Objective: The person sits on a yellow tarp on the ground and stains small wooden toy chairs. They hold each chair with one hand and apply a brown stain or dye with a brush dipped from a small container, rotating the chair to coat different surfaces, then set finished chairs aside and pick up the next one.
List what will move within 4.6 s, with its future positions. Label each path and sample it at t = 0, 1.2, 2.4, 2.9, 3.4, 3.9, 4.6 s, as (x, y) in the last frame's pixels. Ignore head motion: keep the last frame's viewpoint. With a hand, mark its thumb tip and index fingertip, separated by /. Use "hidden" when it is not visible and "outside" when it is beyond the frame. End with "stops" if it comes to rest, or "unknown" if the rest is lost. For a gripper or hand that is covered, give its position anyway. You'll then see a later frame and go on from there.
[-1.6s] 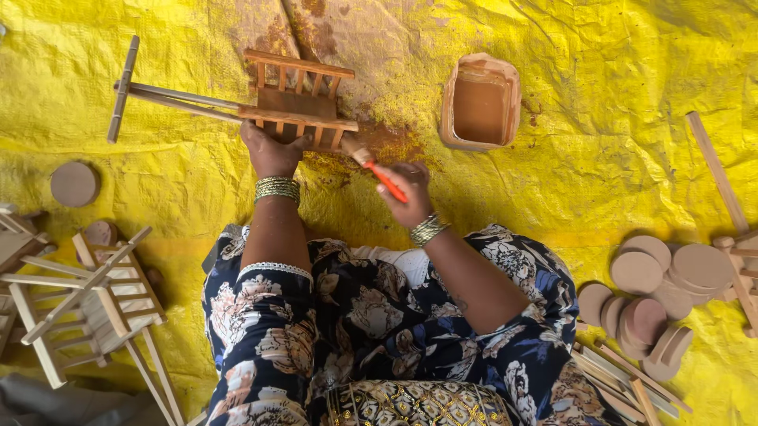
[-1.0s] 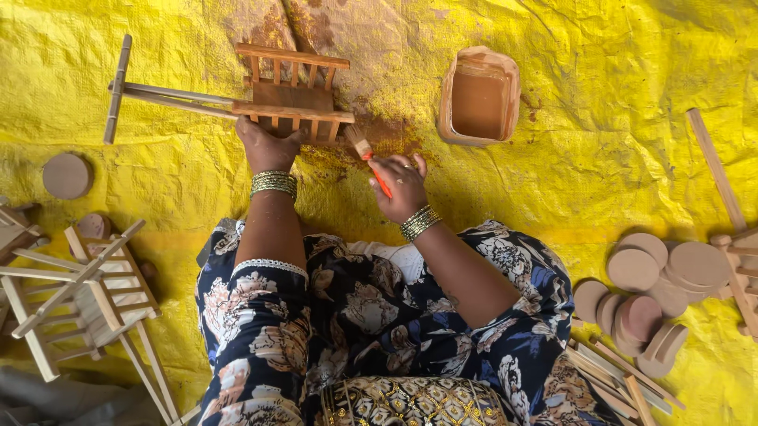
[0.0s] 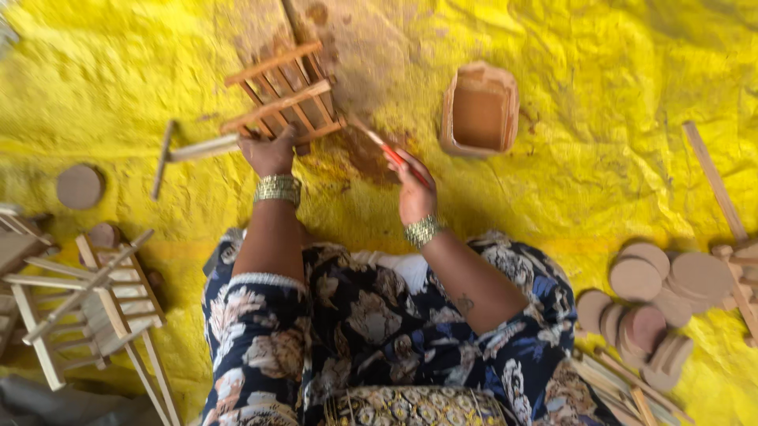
wooden toy cart with slatted sides and T-shaped pole: (280, 104) (291, 81) (282, 75) (283, 81) (271, 78) (284, 102) (289, 103)
paintbrush with orange handle: (387, 150) (387, 144) (389, 139) (392, 138) (406, 136) (355, 160) (389, 170)
left hand: (289, 125)/(246, 125) (285, 118)/(252, 108) (280, 114)/(246, 105) (288, 116)/(238, 101) (303, 123)/(242, 102) (314, 136)/(255, 116) (319, 144)/(266, 118)
right hand: (404, 165)/(399, 151) (397, 174)/(400, 151) (402, 175)/(404, 151) (403, 168)/(405, 148) (407, 168)/(416, 147) (364, 192)/(365, 167) (388, 181)/(389, 170)

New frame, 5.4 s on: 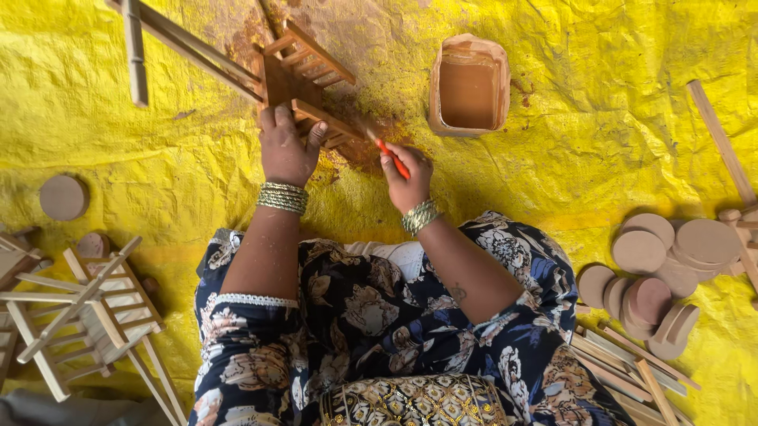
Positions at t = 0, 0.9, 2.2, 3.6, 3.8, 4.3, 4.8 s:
wooden toy cart with slatted sides and T-shaped pole: (288, 86) (283, 98) (333, 104) (335, 106) (314, 115) (337, 102) (342, 105)
paintbrush with orange handle: (384, 147) (402, 122) (389, 146) (415, 125) (392, 148) (409, 138) (398, 149)
left hand: (324, 127)/(286, 108) (299, 115)/(294, 105) (347, 119)/(333, 105) (327, 121)/(318, 115) (295, 109)/(284, 109) (314, 117)/(289, 88) (310, 112)/(274, 102)
right hand: (380, 152)/(382, 141) (395, 137)/(400, 116) (392, 165)/(389, 149) (411, 141)/(415, 129) (408, 139)/(395, 141) (425, 139)/(417, 134) (400, 153)/(397, 146)

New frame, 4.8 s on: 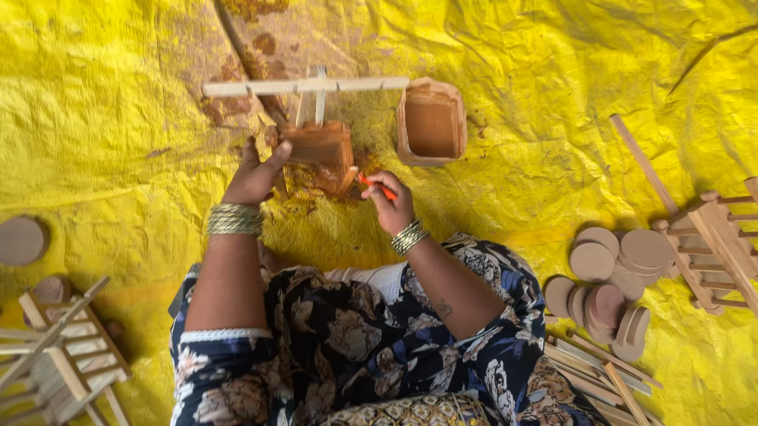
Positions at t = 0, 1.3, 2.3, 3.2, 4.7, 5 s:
wooden toy cart with slatted sides and T-shaped pole: (315, 144) (311, 148) (313, 160) (319, 158) stops
paintbrush with orange handle: (370, 183) (383, 189) (438, 140) (464, 155) (483, 150) (491, 150)
left hand: (285, 151)/(248, 142) (290, 161)/(258, 143) (293, 176)/(266, 156) (291, 174)/(270, 158) stops
right hand: (371, 187)/(368, 180) (398, 193)/(393, 190) (429, 138)/(431, 131) (465, 151)/(464, 152) (495, 134)/(494, 147) (505, 135)/(502, 145)

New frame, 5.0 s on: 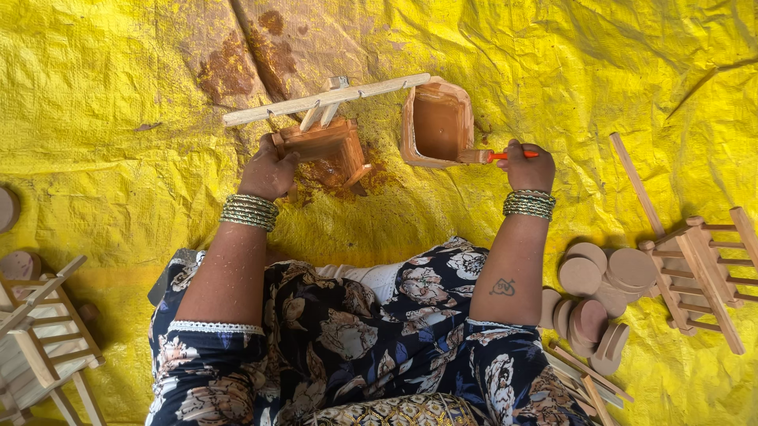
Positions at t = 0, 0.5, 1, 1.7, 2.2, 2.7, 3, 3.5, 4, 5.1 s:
wooden toy cart with slatted sides and T-shaped pole: (321, 143) (320, 142) (319, 143) (322, 132) (305, 122) (307, 122) (306, 123) (321, 134) (325, 132) (319, 128)
paintbrush with orange handle: (496, 156) (504, 156) (518, 152) (491, 147) (440, 138) (412, 149) (424, 144) (405, 150) (398, 145) (346, 150)
left hand: (292, 155)/(273, 143) (292, 154)/(274, 144) (292, 156)/(274, 143) (289, 141)/(273, 137) (277, 145)/(253, 132) (280, 144)/(253, 128) (282, 144)/(256, 130) (285, 153)/(266, 129) (290, 151)/(269, 126) (309, 149)/(272, 126)
right hand: (512, 142)/(508, 152) (523, 143)/(518, 153) (532, 140)/(527, 149) (495, 138)/(490, 141) (463, 137)/(454, 138) (435, 151)/(427, 154) (445, 145)/(437, 147) (418, 155)/(411, 149) (415, 149)/(404, 142) (345, 163)/(345, 146)

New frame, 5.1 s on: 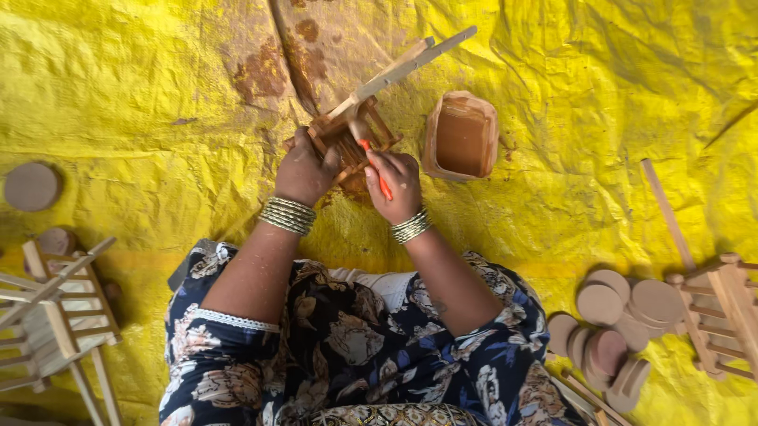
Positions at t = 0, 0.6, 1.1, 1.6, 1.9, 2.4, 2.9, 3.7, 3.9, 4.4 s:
wooden toy cart with slatted sides and T-shaped pole: (345, 133) (344, 135) (316, 149) (318, 150) (320, 152) (321, 150) (317, 150) (318, 153) (301, 145) (330, 165)
paintbrush with orange handle: (370, 155) (371, 160) (400, 145) (425, 136) (386, 157) (366, 168) (384, 158) (366, 167) (414, 143) (373, 163)
left hand: (334, 151)/(300, 127) (341, 138)/(313, 125) (330, 146)/(309, 138) (333, 140)/(310, 133) (337, 145)/(313, 135) (338, 147)/(315, 135) (332, 141)/(310, 134) (334, 147)/(314, 140) (308, 127)/(292, 129) (322, 140)/(305, 144)
right hand: (367, 168)/(369, 151) (378, 187)/(376, 168) (402, 171)/(402, 150) (421, 160)/(421, 146) (392, 181)/(387, 168) (374, 192)/(369, 177) (387, 182)/(385, 166) (377, 192)/(371, 177) (413, 167)/(414, 153) (380, 187)/(377, 169)

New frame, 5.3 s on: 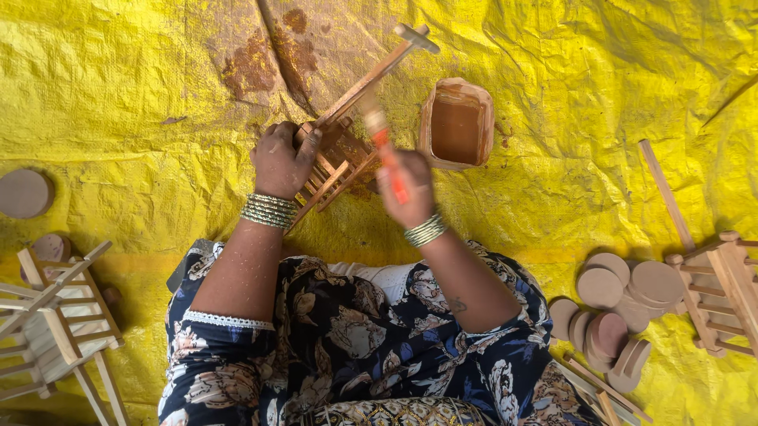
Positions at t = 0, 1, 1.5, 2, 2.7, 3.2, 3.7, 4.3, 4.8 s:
wooden toy cart with slatted sides and T-shaped pole: (328, 159) (333, 159) (330, 163) (329, 155) (321, 154) (327, 159) (327, 157) (340, 147) (341, 148)
paintbrush with orange handle: (383, 142) (360, 160) (407, 128) (427, 120) (367, 152) (361, 161) (433, 124) (438, 117) (375, 144)
left hand: (316, 133)/(299, 139) (328, 140)/(310, 140) (327, 139)/(308, 144) (314, 132)/(297, 134) (306, 128)/(290, 132) (329, 142)/(313, 143) (324, 138)/(308, 140) (313, 131)/(306, 143) (323, 142)/(314, 144)
right hand: (384, 169)/(384, 150) (365, 183)/(364, 165) (403, 159)/(408, 137) (415, 155)/(429, 131) (374, 175)/(370, 154) (367, 177)/(365, 164) (436, 144)/(436, 131) (443, 147)/(448, 128) (376, 169)/(378, 148)

